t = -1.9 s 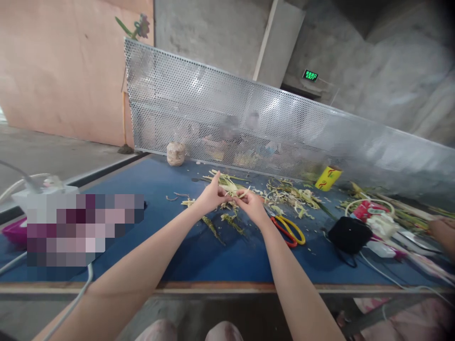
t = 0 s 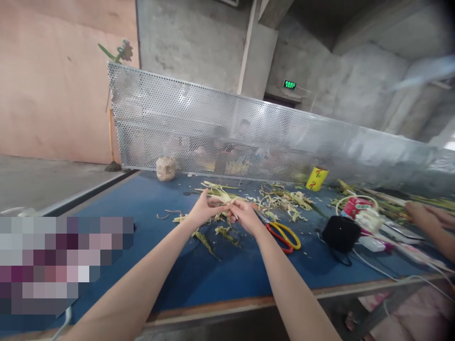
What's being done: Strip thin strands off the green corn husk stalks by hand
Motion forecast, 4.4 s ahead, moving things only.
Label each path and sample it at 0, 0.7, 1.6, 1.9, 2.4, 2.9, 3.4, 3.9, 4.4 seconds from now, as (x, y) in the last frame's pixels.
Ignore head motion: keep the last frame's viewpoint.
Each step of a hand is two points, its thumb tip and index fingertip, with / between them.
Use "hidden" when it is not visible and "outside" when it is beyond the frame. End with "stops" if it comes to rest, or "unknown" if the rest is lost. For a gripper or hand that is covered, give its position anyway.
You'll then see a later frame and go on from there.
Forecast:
left hand: (228, 205)/(211, 186) (229, 213)/(219, 193) (229, 207)/(220, 186) (230, 208)/(221, 187) (228, 207)/(216, 187) (231, 207)/(224, 192) (223, 200)/(218, 189) (226, 211)/(218, 192) (233, 209)/(223, 192)
right hand: (229, 204)/(229, 208) (227, 205)/(229, 209) (228, 200)/(222, 206) (229, 199)/(223, 205) (229, 203)/(224, 197) (235, 201)/(235, 186) (236, 200)/(233, 192) (233, 200)/(228, 197) (230, 199)/(226, 196)

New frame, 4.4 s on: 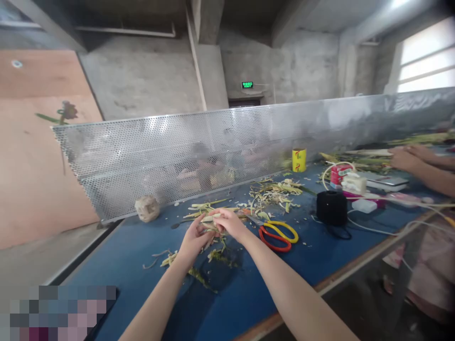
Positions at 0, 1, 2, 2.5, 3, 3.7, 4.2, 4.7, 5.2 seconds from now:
pale green corn husk piece: (210, 220) (203, 223) (203, 230) (202, 229) (203, 231) (215, 238) (205, 227) (206, 227) (206, 232)
left hand: (218, 230)/(207, 213) (202, 223)/(189, 214) (200, 222)/(190, 218) (194, 221)/(188, 215) (197, 222)/(193, 214) (213, 236)/(221, 233) (198, 225)/(199, 215) (200, 224)/(201, 218) (202, 224)/(203, 219)
right hand: (213, 219)/(209, 217) (210, 232)/(204, 225) (209, 240)/(194, 237) (209, 236)/(199, 224) (211, 242)/(209, 236) (216, 249)/(219, 249) (213, 228)/(214, 229) (207, 235)/(206, 226) (210, 246)/(204, 232)

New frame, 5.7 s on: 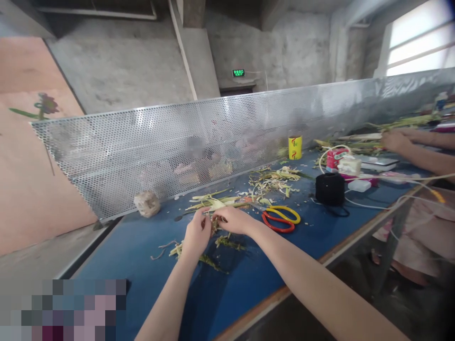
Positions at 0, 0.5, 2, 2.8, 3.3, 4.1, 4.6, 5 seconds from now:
pale green corn husk piece: (213, 219) (212, 216) (209, 211) (205, 212) (206, 210) (209, 211) stops
left hand: (210, 219)/(212, 211) (212, 217)/(205, 205) (211, 212)/(190, 206) (204, 212)/(191, 212) (205, 214)/(188, 208) (208, 215)/(196, 206) (208, 218)/(196, 204) (212, 219)/(200, 202)
right hand: (221, 222)/(214, 224) (219, 219)/(212, 220) (217, 215)/(208, 211) (216, 219)/(207, 210) (217, 218)/(210, 211) (216, 210)/(213, 210) (217, 211)/(214, 214) (218, 212)/(215, 215)

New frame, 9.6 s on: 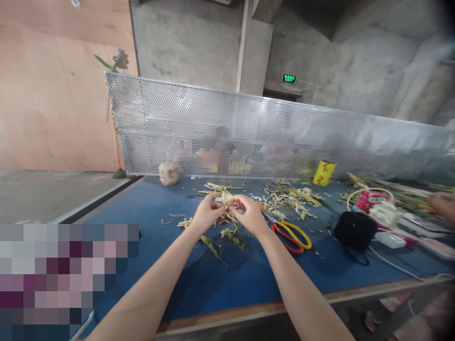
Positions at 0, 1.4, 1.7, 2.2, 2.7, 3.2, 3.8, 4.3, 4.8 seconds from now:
left hand: (229, 208)/(223, 195) (230, 214)/(229, 191) (231, 207)/(229, 189) (229, 204)/(226, 189) (234, 207)/(229, 194) (234, 208)/(228, 196) (235, 208)/(230, 198) (230, 207)/(229, 199) (230, 207)/(233, 205)
right hand: (232, 208)/(229, 204) (230, 209)/(232, 207) (232, 206)/(235, 205) (230, 206)/(227, 203) (231, 202)/(231, 203) (235, 198)/(234, 202) (232, 203)/(235, 207) (231, 203)/(234, 207) (231, 209)/(234, 211)

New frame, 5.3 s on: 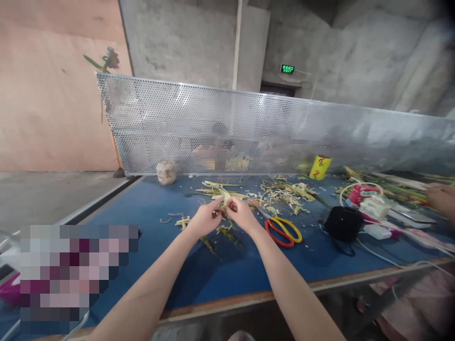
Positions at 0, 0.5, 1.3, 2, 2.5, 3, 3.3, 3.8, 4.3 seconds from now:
left hand: (219, 215)/(226, 198) (219, 212)/(223, 191) (222, 209)/(226, 186) (220, 206)/(219, 181) (217, 205)/(214, 181) (221, 201)/(212, 179) (219, 197)/(209, 181) (220, 198)/(211, 183) (221, 202)/(210, 179)
right hand: (226, 209)/(228, 209) (226, 209)/(228, 210) (225, 207)/(229, 195) (224, 207)/(222, 202) (227, 201)/(227, 199) (222, 208)/(221, 210) (222, 207)/(220, 207) (219, 211)/(218, 210) (219, 212)/(217, 214)

